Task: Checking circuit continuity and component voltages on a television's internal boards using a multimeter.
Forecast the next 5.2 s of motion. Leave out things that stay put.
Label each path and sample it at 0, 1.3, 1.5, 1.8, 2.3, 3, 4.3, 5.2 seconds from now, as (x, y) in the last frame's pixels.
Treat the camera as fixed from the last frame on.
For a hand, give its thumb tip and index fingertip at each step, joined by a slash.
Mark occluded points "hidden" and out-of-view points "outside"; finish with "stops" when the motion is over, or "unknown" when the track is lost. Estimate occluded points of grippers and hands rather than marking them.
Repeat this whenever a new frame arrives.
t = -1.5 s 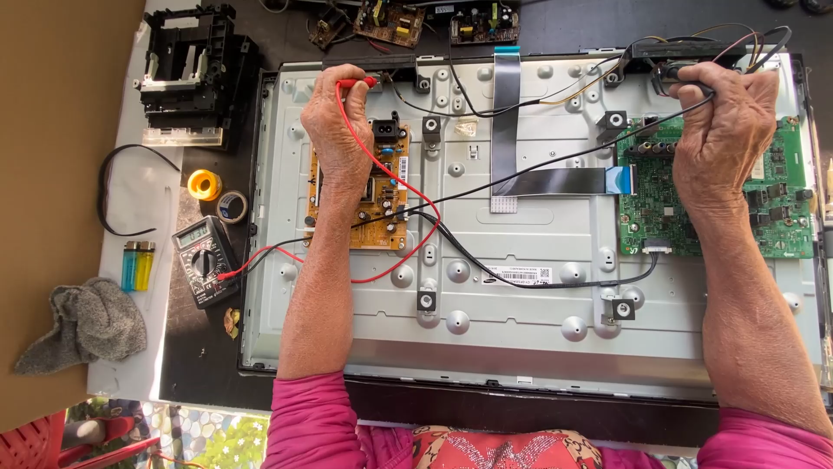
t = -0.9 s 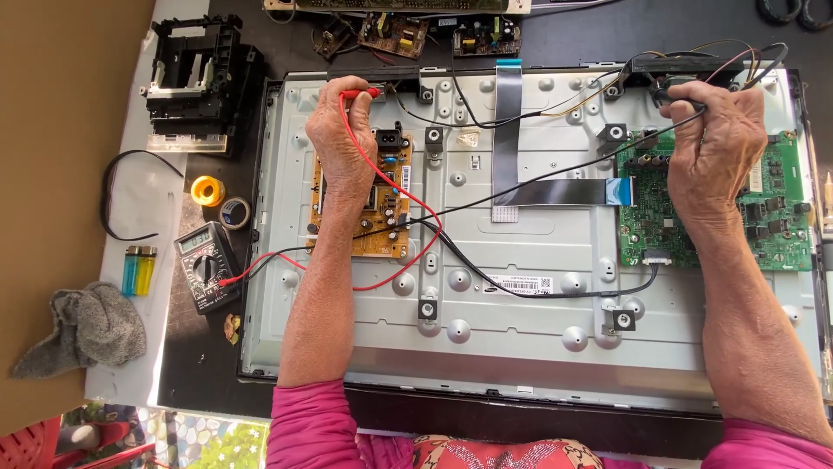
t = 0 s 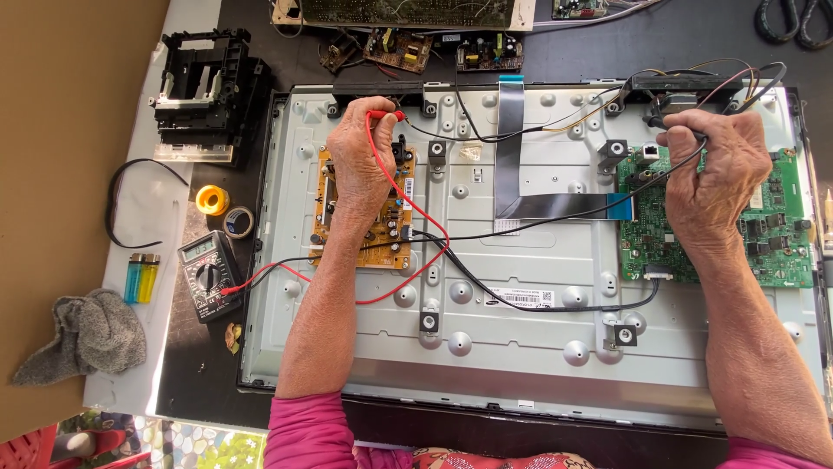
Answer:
black multimeter probe: (674, 126) (687, 120) stops
right hand: (677, 124)/(670, 118) (679, 117)/(681, 112) (675, 116)/(680, 108) (672, 113)/(678, 106) (676, 116)/(681, 107) (674, 117)/(677, 111) (681, 114)/(684, 104) (678, 116)/(680, 111)

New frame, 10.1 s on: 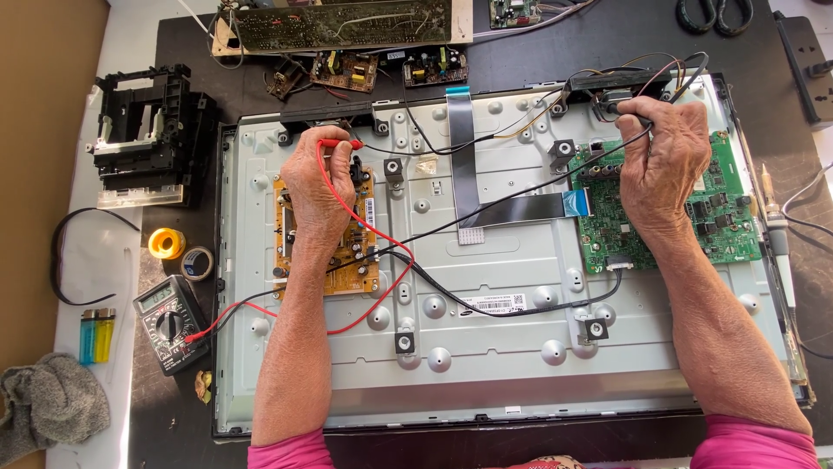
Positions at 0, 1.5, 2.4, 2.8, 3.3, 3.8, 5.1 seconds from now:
red multimeter probe: (341, 143) (340, 142) (343, 143) (342, 142) (342, 142) (322, 131) (329, 134)
left hand: (340, 141)/(348, 140) (342, 140)/(347, 138) (341, 140)/(349, 138) (341, 139)/(348, 139) (343, 141)/(349, 138) (321, 131)/(325, 124) (329, 135)/(332, 126)

